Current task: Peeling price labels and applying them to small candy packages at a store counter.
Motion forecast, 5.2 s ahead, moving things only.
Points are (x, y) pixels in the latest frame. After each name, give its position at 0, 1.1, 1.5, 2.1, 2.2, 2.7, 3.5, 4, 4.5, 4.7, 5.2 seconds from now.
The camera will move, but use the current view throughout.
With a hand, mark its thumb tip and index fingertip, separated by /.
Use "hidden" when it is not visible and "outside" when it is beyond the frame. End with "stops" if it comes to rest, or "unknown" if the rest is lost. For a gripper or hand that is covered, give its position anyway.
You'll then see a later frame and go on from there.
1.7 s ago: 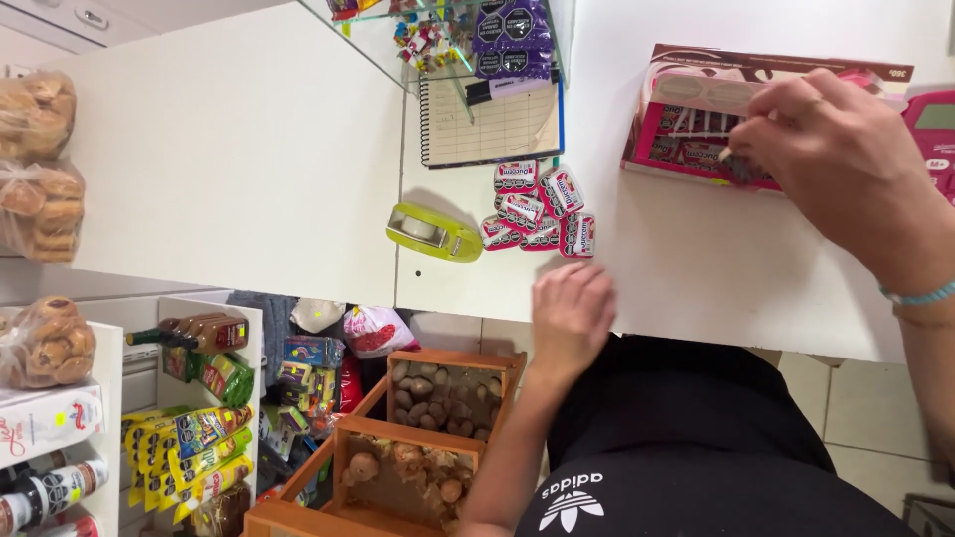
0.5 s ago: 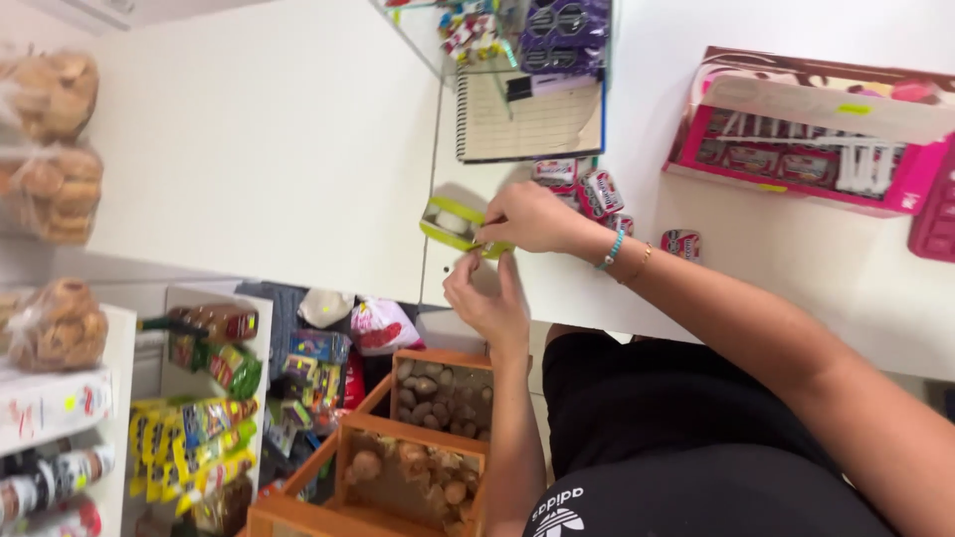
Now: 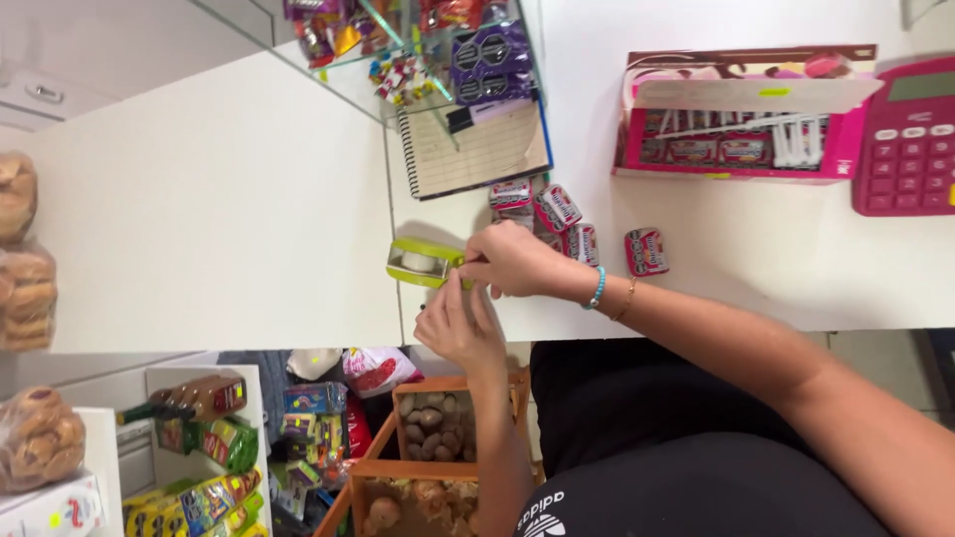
strip of white plastic mini spoons: (716, 122) (716, 122) (716, 122) (716, 122) (716, 122) (716, 122) (716, 122) (703, 127) (703, 132) (703, 132) (702, 154)
left hand: (478, 282)/(455, 272) (567, 325)/(575, 299) (704, 305)/(692, 304) (775, 300)/(764, 311) (781, 292)/(771, 300) (800, 275)/(756, 251) (765, 189)/(752, 178) (784, 145)/(772, 160) (753, 160)/(750, 170) (750, 160)/(744, 175) (712, 206)/(705, 209)
right hand: (467, 273)/(472, 277) (609, 323)/(583, 313) (722, 307)/(698, 301) (813, 283)/(776, 280) (832, 289)/(791, 284) (820, 292)/(778, 263) (915, 179)/(908, 186) (808, 136)/(853, 80) (800, 132)/(851, 80) (800, 134)/(851, 84) (787, 164)/(866, 122)

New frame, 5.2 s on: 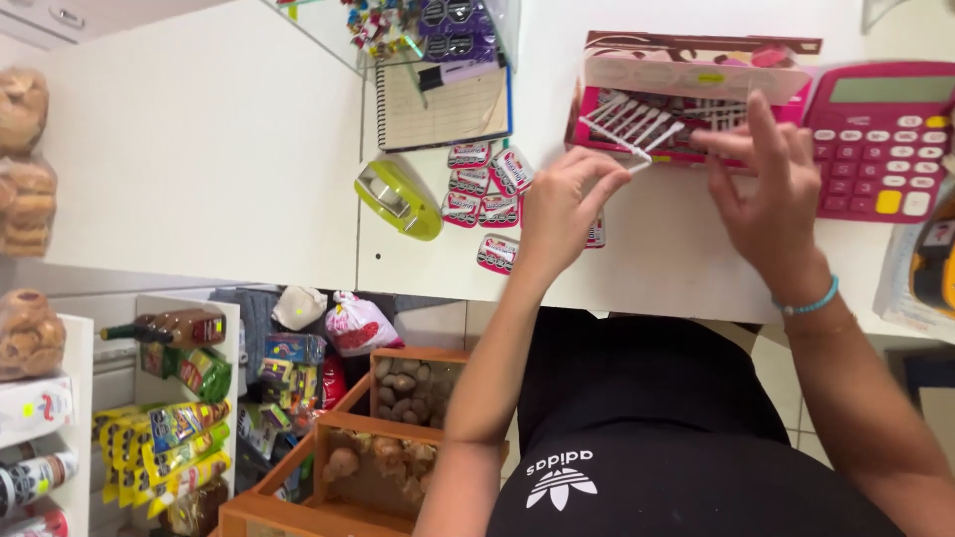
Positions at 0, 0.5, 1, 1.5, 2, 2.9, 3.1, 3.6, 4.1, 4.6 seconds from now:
small pink candy pack: (594, 231) (594, 231) (594, 231) (579, 226) (577, 224) (576, 225) (576, 225) (579, 224) stops
strip of white plastic mini spoons: (630, 125) (703, 223) hidden hidden hidden hidden hidden hidden hidden hidden
white plastic mini spoon: hidden (632, 280) (585, 256) (572, 230) (578, 223) (575, 225) (575, 225) (579, 223) stops
left hand: (626, 174)/(625, 179) (619, 286)/(620, 292) (579, 261)/(567, 274) (581, 251)/(556, 243) (575, 246)/(565, 232) (566, 228)/(543, 215) (575, 214)/(552, 197) (573, 216)/(552, 191) (577, 217)/(565, 191) (581, 213)/(575, 207)
right hand: (709, 144)/(759, 100) (652, 269)/(659, 277) (648, 256)/(669, 210) (599, 214)/(592, 136) (582, 198)/(573, 136) (630, 212)/(611, 186) (626, 209)/(608, 198) (610, 228)/(592, 226) (613, 228)/(596, 228) (627, 228)/(608, 229)

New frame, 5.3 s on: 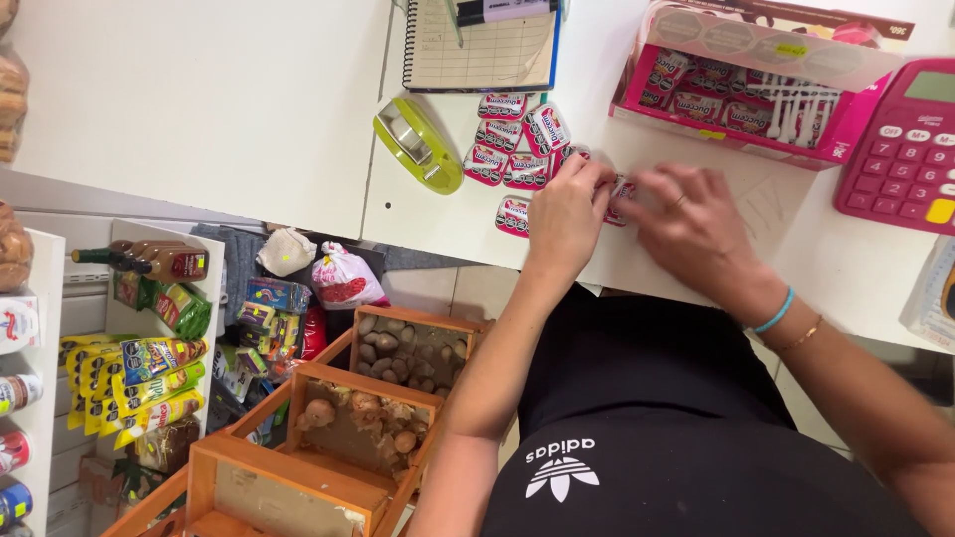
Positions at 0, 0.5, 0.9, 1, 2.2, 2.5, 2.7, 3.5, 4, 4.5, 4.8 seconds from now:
small pink candy pack: (618, 200) (618, 180) (625, 181) (625, 180) hidden hidden hidden (484, 149) stops
left hand: (608, 186)/(612, 182) (596, 179)/(608, 171) (633, 203)/(618, 158) (634, 199)/(619, 161) (428, 177)/(412, 171) (429, 180)/(412, 167) (428, 184)/(407, 166) (430, 194)/(430, 175) (436, 198)/(433, 172) (504, 169)/(528, 162) (646, 70)/(648, 86)
right hand: (648, 213)/(623, 208) (678, 198)/(657, 182) (677, 209)/(662, 196) (668, 209)/(657, 188) (426, 158)/(440, 163) (426, 164)/(438, 176) (436, 173)/(441, 185) (437, 178)/(438, 192) (436, 193)/(435, 208) (595, 221)/(595, 219) (734, 267)/(865, 242)

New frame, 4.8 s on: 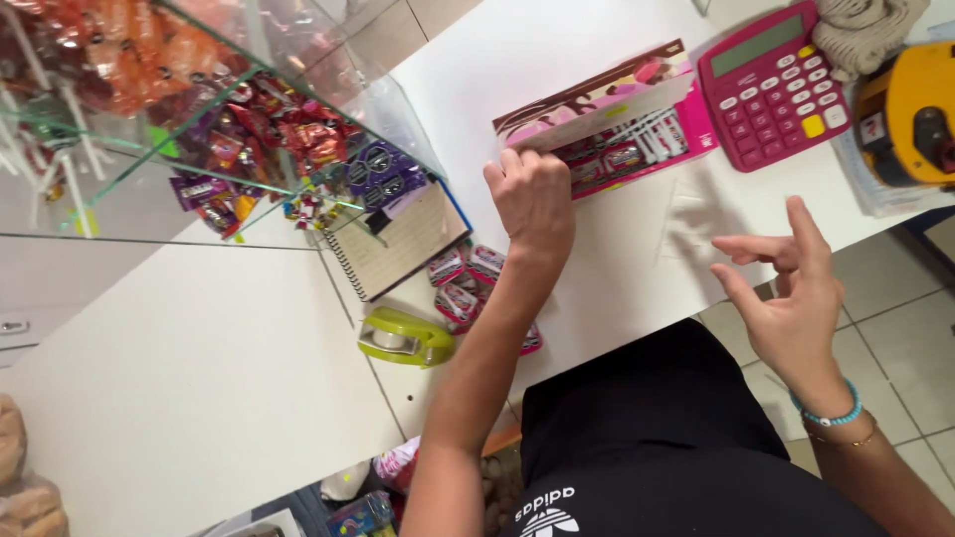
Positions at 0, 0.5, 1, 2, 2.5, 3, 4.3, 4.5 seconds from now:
strip of white plastic mini spoons: (685, 224) (685, 224) (742, 257) (791, 308) (778, 217) (748, 212) stops
left hand: (536, 171)/(545, 179) (647, 271)/(642, 268) (758, 289)/(764, 264) (786, 278)/(781, 290) (665, 243)/(670, 228) (657, 287)/(612, 234) (665, 289)/(649, 283) (661, 285)/(657, 282)
right hand: (718, 267)/(795, 196) (707, 242)/(697, 215) (798, 285)/(782, 277) (845, 230)/(907, 153) (771, 235)/(811, 133) (639, 256)/(630, 187) (688, 274)/(663, 281) (689, 279)/(670, 289)

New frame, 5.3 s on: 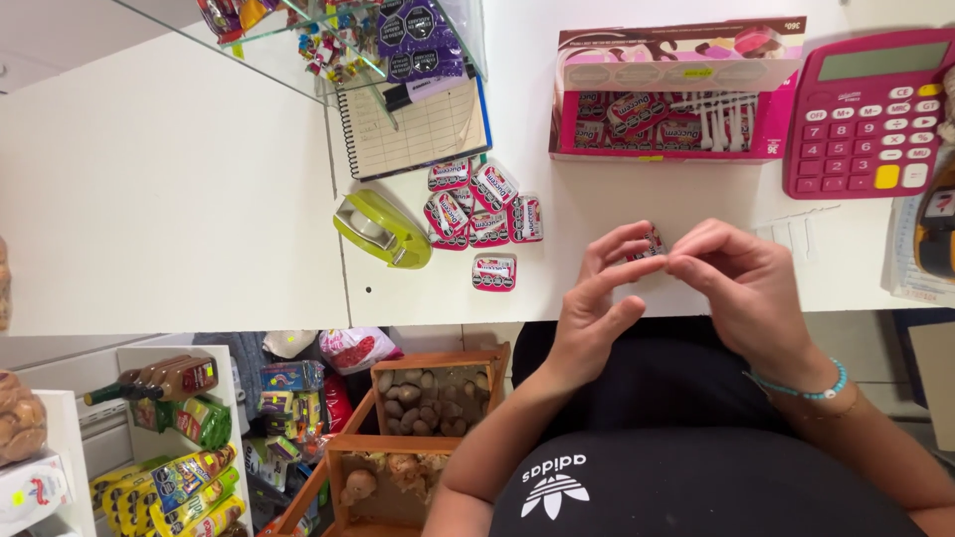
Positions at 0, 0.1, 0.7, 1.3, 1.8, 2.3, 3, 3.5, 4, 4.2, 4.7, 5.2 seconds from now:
small pink candy pack: (648, 243) (648, 243) (639, 247) (638, 242) (637, 246) (584, 245) (490, 227) stops
small pink candy pack: hidden hidden hidden hidden hidden hidden hidden (683, 160) (657, 235) stops
strip of white plastic mini spoons: (786, 234) (786, 234) (786, 234) (786, 234) (786, 234) (786, 234) (799, 239) (813, 239) (815, 256) (829, 279) outside (826, 343)
white plastic mini spoon: (638, 242) (638, 242) (638, 249) (638, 244) (637, 246) (584, 245) (490, 227) stops
left hand: (641, 300)/(658, 262) (640, 306)/(640, 263) (647, 264)/(624, 227) (647, 258)/(634, 256) (645, 261)/(629, 262) (593, 265)/(581, 264) (650, 146)/(628, 132) (660, 166)/(678, 153) (709, 280)/(742, 261) (733, 315)/(759, 292) (927, 367)/(888, 359) (767, 284)/(787, 290)
right hand: (670, 257)/(675, 265) (664, 263)/(671, 265) (649, 241)/(653, 242) (641, 241)/(658, 238) (641, 227)/(676, 231) (685, 242)/(712, 251) (809, 235)/(822, 243) (770, 281)/(775, 263) (733, 280)/(747, 283) (748, 313)/(756, 315) (892, 360)/(904, 357) outside

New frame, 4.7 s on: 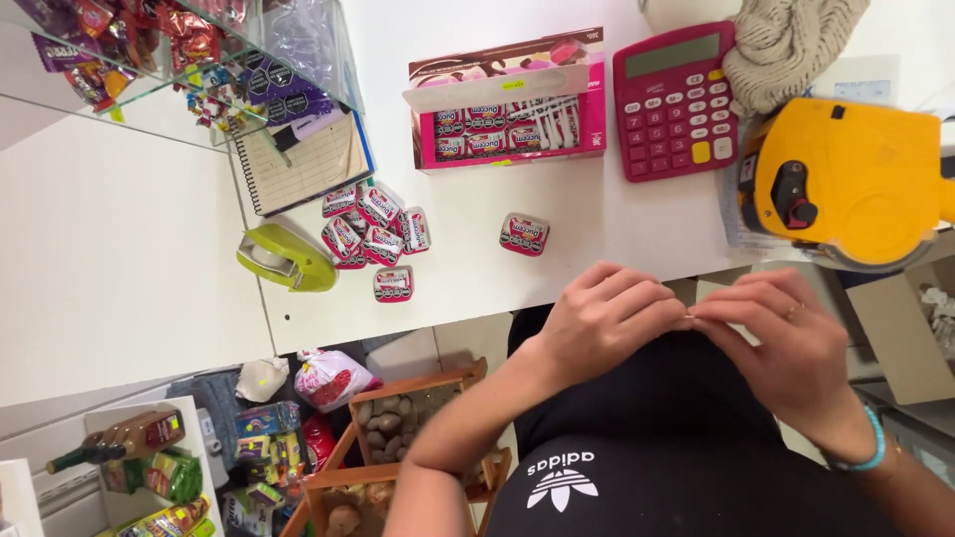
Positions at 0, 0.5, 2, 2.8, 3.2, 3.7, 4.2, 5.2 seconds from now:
strip of white plastic mini spoons: (689, 316) (617, 303) hidden hidden hidden (627, 216) stops
white plastic mini spoon: hidden (761, 276) (535, 230) (525, 236) stops
left hand: (692, 315)/(674, 314) (607, 264)/(621, 267) (459, 284)/(420, 231) (279, 295)/(239, 286) (259, 307)/(263, 286) (282, 316)/(289, 284) (331, 323)/(328, 281) (562, 325)/(534, 297)
right hand: (694, 316)/(701, 311) (774, 271)/(789, 265) (513, 231)/(518, 219) (300, 270)/(314, 272) (330, 283)/(332, 286) (313, 290)/(320, 303) (406, 305)/(390, 299) (592, 320)/(587, 303)

